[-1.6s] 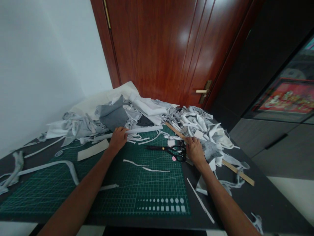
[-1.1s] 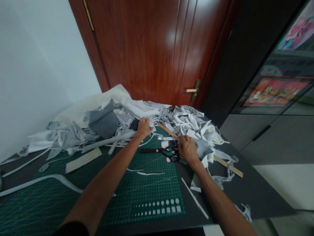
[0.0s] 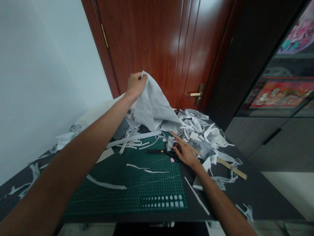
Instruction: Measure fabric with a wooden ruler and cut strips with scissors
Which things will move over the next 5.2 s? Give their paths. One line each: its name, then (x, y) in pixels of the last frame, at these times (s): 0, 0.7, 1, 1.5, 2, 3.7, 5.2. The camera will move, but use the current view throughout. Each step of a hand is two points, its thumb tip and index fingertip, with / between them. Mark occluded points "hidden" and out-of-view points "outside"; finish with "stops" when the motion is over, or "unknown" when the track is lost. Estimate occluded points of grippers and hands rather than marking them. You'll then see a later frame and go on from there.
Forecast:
large white fabric sheet: (153, 106) (146, 88) (141, 89) (147, 159) (144, 158) hidden (130, 146)
left hand: (146, 75)/(146, 82) (102, 19)/(107, 32) (42, 17)/(48, 37) (81, 85)/(82, 96) (136, 157)/(137, 146) unknown
right hand: (174, 147)/(173, 140) (186, 100)/(184, 104) (209, 67)/(209, 73) (181, 108)/(183, 107) (180, 128)/(181, 125) unknown

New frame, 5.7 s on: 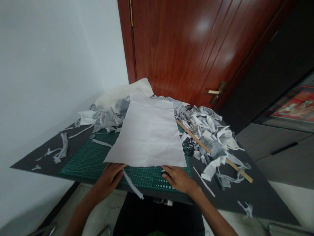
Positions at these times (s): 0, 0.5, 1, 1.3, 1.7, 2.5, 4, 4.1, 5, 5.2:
large white fabric sheet: (149, 132) (149, 132) (149, 132) (149, 132) (148, 132) (148, 140) stops
wooden ruler: (193, 136) (193, 136) (193, 136) (193, 136) (193, 135) (149, 164) (147, 171) (148, 172) (149, 173) (149, 174)
long curved grey fabric strip: (126, 175) (82, 148) (86, 148) stops
left hand: (122, 172)/(127, 166) (102, 150)/(100, 145) (143, 169)/(148, 161) (158, 169)/(160, 164) (155, 164)/(156, 164) (149, 177)/(148, 183) (150, 173)/(152, 169) (150, 174)/(153, 170) (152, 175)/(156, 172) (152, 175)/(156, 172)
right hand: (163, 174)/(159, 168) (159, 164)/(155, 163) (208, 167)/(204, 159) (199, 155)/(193, 151) (196, 143)/(194, 139) (173, 170)/(168, 162) (182, 179)/(183, 173) (182, 179)/(182, 173) (186, 181)/(184, 177) (194, 168)/(190, 166)

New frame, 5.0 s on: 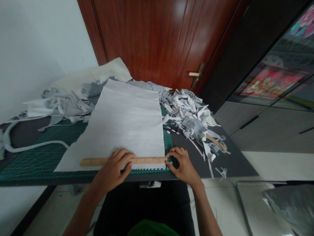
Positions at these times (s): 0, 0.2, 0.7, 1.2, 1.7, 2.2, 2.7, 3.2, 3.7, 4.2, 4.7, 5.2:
pink tailor's chalk: (168, 132) (168, 132) hidden hidden hidden hidden (171, 132) (166, 133) (132, 158) (149, 149) (147, 155) (151, 152)
left hand: (131, 163)/(136, 160) (130, 163)/(136, 160) (130, 164)/(136, 160) (130, 164)/(135, 160) (129, 164)/(134, 160) (128, 164)/(133, 161) (127, 165)/(132, 160) (120, 173)/(126, 163) (118, 173)/(124, 164) (117, 173)/(124, 165) (110, 168)/(113, 161) (110, 168)/(113, 161)
right hand: (168, 162)/(166, 158) (175, 148)/(172, 147) (170, 134)/(167, 133) (169, 132)/(168, 131) (169, 133)/(168, 132) (172, 132)/(169, 132) (169, 132)/(169, 132) (164, 133)/(164, 133) (131, 158)/(131, 159) (147, 149)/(147, 152) (147, 154)/(145, 156) (149, 153)/(148, 154)

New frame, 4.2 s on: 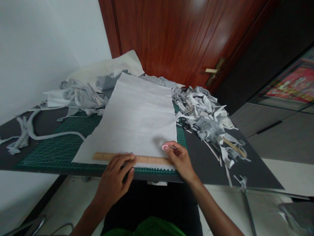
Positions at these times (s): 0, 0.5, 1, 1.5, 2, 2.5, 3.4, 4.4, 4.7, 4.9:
pink tailor's chalk: (165, 147) (162, 153) (166, 150) (163, 154) (162, 154) (143, 162) (141, 164) (168, 166) (175, 166) (180, 166)
left hand: (131, 168)/(138, 161) (124, 162)/(127, 155) (125, 162)/(127, 156) (125, 162)/(127, 156) (124, 164)/(129, 157) (127, 173)/(135, 163) (133, 174)/(136, 160) stops
right hand: (164, 148)/(162, 150) (162, 153)/(160, 154) (164, 151)/(162, 152) (162, 154)/(159, 155) (161, 154)/(158, 156) (142, 164)/(139, 166) (140, 165)/(138, 168) (168, 167)/(167, 170) (175, 168)/(174, 170) (179, 168)/(179, 170)

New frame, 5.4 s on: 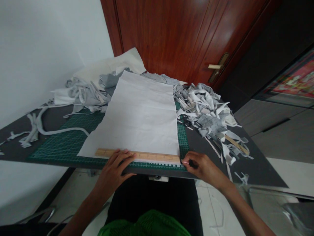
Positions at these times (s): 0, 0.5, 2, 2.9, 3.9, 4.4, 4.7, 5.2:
pink tailor's chalk: (185, 163) (139, 161) (160, 159) (111, 157) (169, 161) (159, 161) (136, 159) (109, 157)
left hand: (134, 168)/(136, 156) (134, 168)/(135, 156) (119, 167)/(119, 150) (111, 164)/(106, 148) (110, 164)/(114, 150) (111, 165)/(113, 151) (110, 165)/(113, 151) (109, 164)/(102, 149)
right hand: (184, 164)/(184, 167) (139, 162)/(137, 165) (158, 160)/(158, 163) (108, 159)/(109, 158) (170, 163)/(169, 166) (160, 163)/(157, 165) (137, 161)/(136, 164) (107, 160)/(108, 161)

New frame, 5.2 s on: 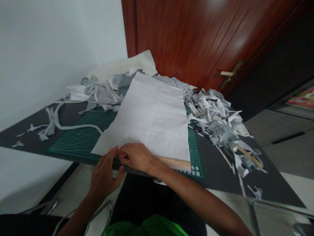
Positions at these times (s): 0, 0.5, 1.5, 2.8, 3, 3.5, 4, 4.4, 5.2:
wooden ruler: (149, 159) (149, 158) (148, 159) (149, 159) (149, 159) (149, 160) (147, 158) (142, 157) (131, 154)
pink tailor's chalk: (121, 156) (144, 142) (130, 157) (130, 157) (126, 156) (103, 154) (154, 149) (151, 156) (136, 152)
left hand: (122, 163)/(117, 147) (137, 171)/(143, 156) (157, 175)/(156, 172) (157, 175)/(156, 170) (156, 176)/(156, 170) (156, 176)/(156, 172) (161, 178)/(158, 160) (155, 177)/(152, 160) (145, 175)/(140, 159)
right hand: (120, 159)/(120, 159) (140, 143)/(140, 145) (129, 159)/(130, 161) (132, 159)/(130, 162) (126, 159)/(126, 161) (102, 155)/(103, 157) (151, 150)/(153, 152) (150, 157)/(151, 159) (135, 154)/(135, 156)

